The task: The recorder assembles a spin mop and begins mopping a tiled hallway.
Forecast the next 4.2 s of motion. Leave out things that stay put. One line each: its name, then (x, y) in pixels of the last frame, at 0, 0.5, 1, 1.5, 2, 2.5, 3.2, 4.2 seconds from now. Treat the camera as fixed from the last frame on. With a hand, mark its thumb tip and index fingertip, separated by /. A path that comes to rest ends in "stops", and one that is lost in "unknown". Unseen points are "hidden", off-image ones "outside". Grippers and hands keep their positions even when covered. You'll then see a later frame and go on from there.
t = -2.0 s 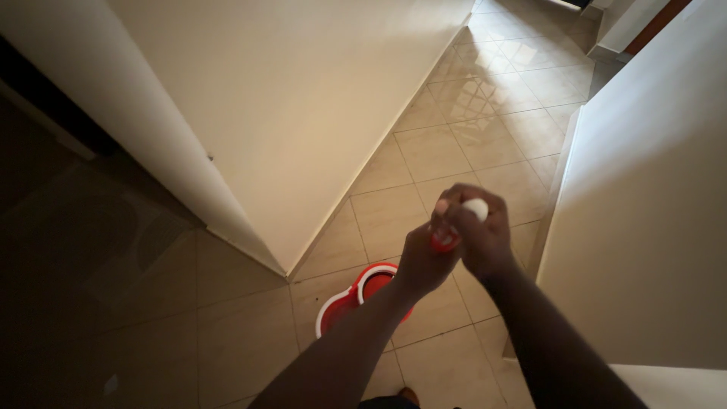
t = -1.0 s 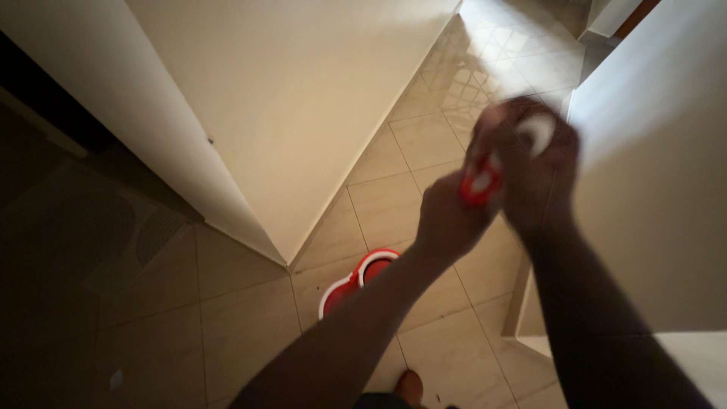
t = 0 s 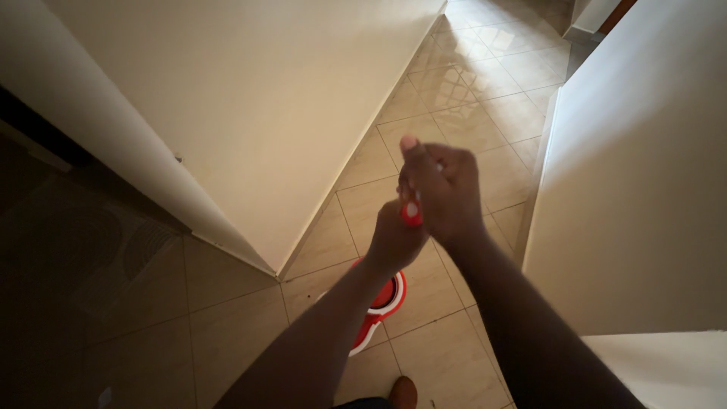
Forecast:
red and white spin mop: (411, 214) (402, 258) (423, 226) (456, 169) (434, 192) (414, 231) (400, 253) (437, 195)
left hand: (431, 217)/(430, 212) (419, 253)/(415, 251) (447, 232)/(436, 227) (487, 180)/(473, 180) (460, 194)/(450, 196) (441, 230)/(432, 225) (416, 261)/(412, 248) (465, 202)/(455, 196)
right hand: (412, 136)/(415, 188) (394, 214)/(401, 247) (419, 174)/(420, 207) (473, 66)/(473, 123) (442, 118)/(447, 156) (420, 187)/(416, 215) (394, 217)/(400, 240) (458, 113)/(464, 162)

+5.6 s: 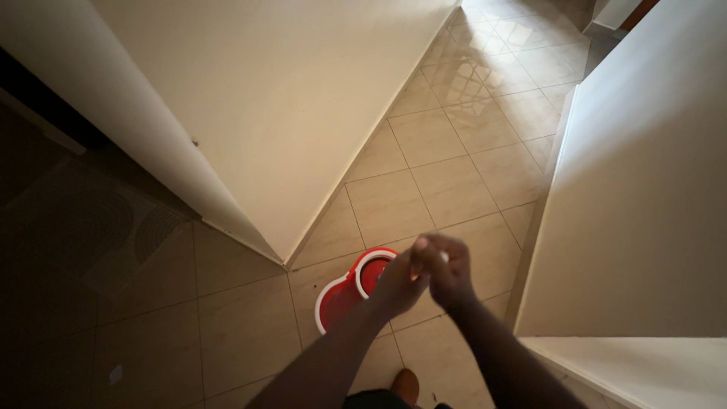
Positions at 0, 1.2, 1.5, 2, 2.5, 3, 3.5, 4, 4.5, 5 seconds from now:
red and white spin mop: (418, 269) (463, 222) (458, 218) (434, 245) (404, 282) (406, 274) (504, 205) (494, 209) (487, 199) (455, 248)
left hand: (434, 268)/(429, 261) (485, 226)/(473, 221) (479, 219)/(466, 220) (453, 243)/(445, 242) (419, 280)/(419, 279) (422, 275)/(417, 275) (539, 214)/(516, 178) (521, 220)/(506, 212) (512, 207)/(504, 200) (480, 252)/(470, 244)
right hand: (422, 244)/(420, 268) (491, 147)/(487, 192) (483, 155)/(483, 194) (454, 198)/(449, 230) (408, 266)/(412, 287) (403, 254)/(408, 274) (583, 98)/(545, 170) (561, 133)/(547, 183) (539, 132)/(531, 176) (488, 207)/(473, 232)

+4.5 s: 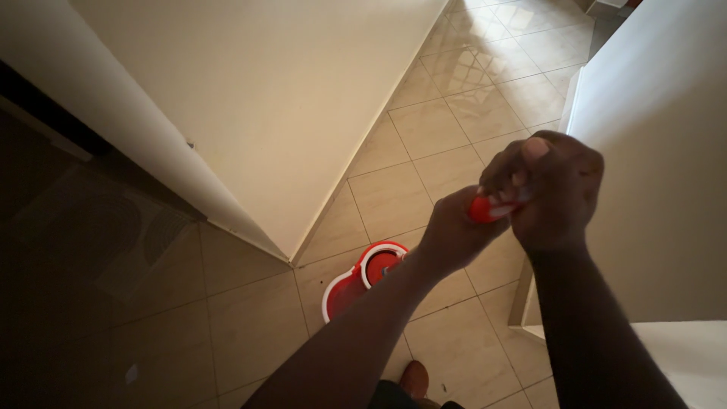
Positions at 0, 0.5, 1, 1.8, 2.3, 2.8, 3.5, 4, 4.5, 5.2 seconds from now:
red and white spin mop: (484, 209) (452, 259) (413, 299) (438, 284) (435, 266) (438, 259) (447, 257) (444, 260) (446, 272) (427, 271)
left hand: (512, 216)/(504, 207) (479, 262)/(469, 253) (436, 300)/(431, 297) (463, 289)/(451, 269) (452, 279)/(440, 263) (451, 265)/(442, 249) (468, 259)/(456, 254) (468, 260)/(463, 254) (469, 273)/(466, 268) (434, 283)/(431, 269)
right hand: (537, 142)/(530, 187) (484, 220)/(469, 245) (423, 294)/(422, 311) (447, 246)/(442, 274) (447, 222)/(443, 247) (453, 208)/(457, 241) (483, 206)/(485, 211) (470, 219)/(479, 222) (471, 240)/(477, 245) (446, 238)/(450, 244)

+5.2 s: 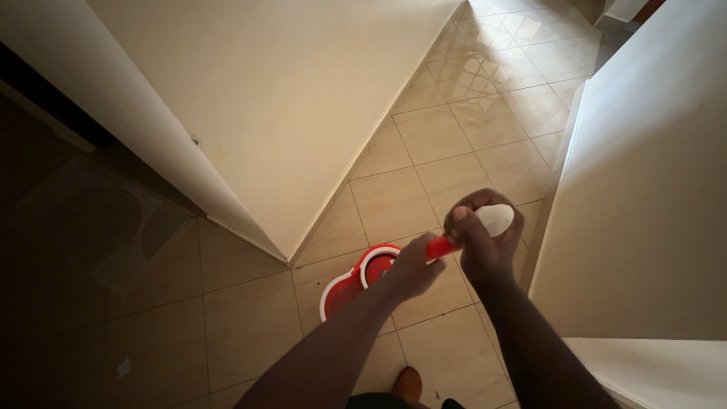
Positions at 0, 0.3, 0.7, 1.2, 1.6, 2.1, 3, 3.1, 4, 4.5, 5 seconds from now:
red and white spin mop: (438, 247) (435, 249) (438, 254) (428, 276) (426, 259) (465, 220) (463, 243) (459, 248) (431, 278) (431, 285) (449, 240)
left hand: (443, 262)/(440, 249) (442, 269)/(434, 246) (449, 271)/(443, 248) (443, 288)/(443, 271) (441, 263)/(439, 245) (477, 232)/(468, 212) (483, 250)/(474, 236) (479, 257)/(471, 248) (443, 289)/(435, 273) (448, 295)/(447, 275) (472, 247)/(461, 218)
right hand: (461, 208)/(464, 216) (451, 221)/(455, 226) (453, 235)/(455, 238) (428, 273)/(436, 273) (425, 237)/(433, 243) (496, 168)/(499, 174) (492, 202)/(498, 226) (488, 211)/(497, 234) (446, 260)/(446, 274) (439, 271)/(442, 285) (472, 194)/(465, 210)

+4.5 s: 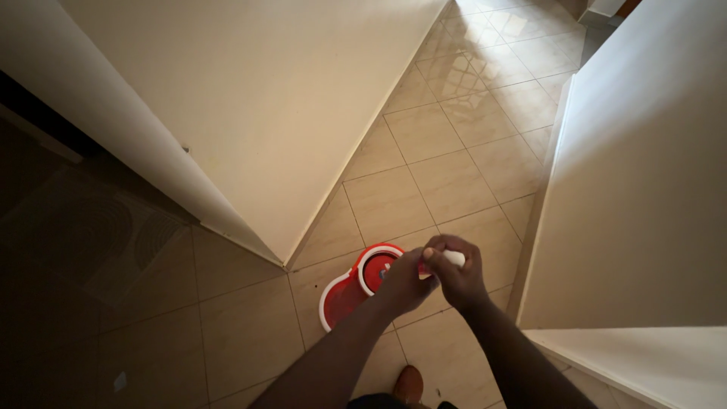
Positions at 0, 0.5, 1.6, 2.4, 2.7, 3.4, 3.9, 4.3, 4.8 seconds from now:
red and white spin mop: (423, 268) (436, 221) (456, 211) (441, 248) (427, 278) (422, 271) (462, 233) (455, 224) (409, 215)
left hand: (440, 277)/(438, 258) (458, 227)/(446, 201) (480, 211)/(473, 201) (456, 249)/(454, 242) (443, 274)/(443, 272) (441, 268)/(442, 248) (504, 236)/(490, 205) (490, 224)/(479, 207) (444, 223)/(436, 206)
right hand: (429, 253)/(433, 266) (453, 175)/(448, 191) (459, 159)/(469, 189) (442, 214)/(446, 232) (426, 257)/(433, 276) (416, 247)/(421, 259) (513, 142)/(481, 165) (489, 139)/(486, 200) (425, 152)/(426, 194)

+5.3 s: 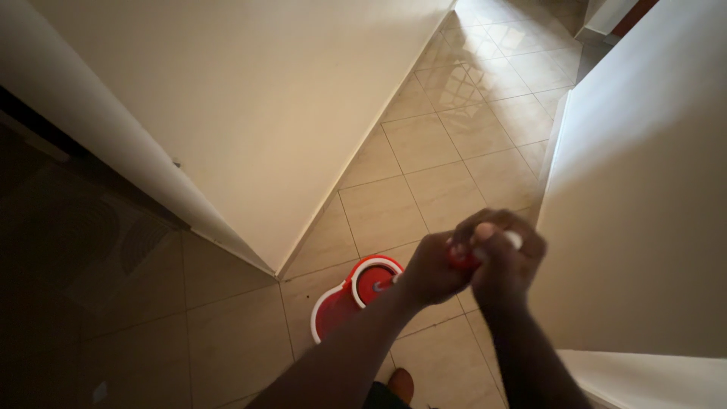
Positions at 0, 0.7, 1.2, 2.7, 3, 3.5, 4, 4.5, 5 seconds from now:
red and white spin mop: (460, 256) (428, 260) (495, 209) (403, 285) (443, 246) (472, 222) (447, 246) (417, 282) (397, 289)
left hand: (483, 264)/(474, 258) (443, 261)/(442, 256) (523, 220)/(510, 204) (418, 289)/(420, 281) (464, 257)/(450, 239) (499, 232)/(484, 229) (464, 247)/(462, 241) (432, 282)/(429, 281) (412, 291)/(414, 286)
right hand: (486, 229)/(476, 240) (436, 241)/(431, 252) (561, 126)/(524, 164) (412, 273)/(408, 290) (457, 197)/(446, 223) (516, 146)/(502, 193) (475, 191)/(468, 225) (437, 258)/(424, 278) (403, 272)/(402, 291)

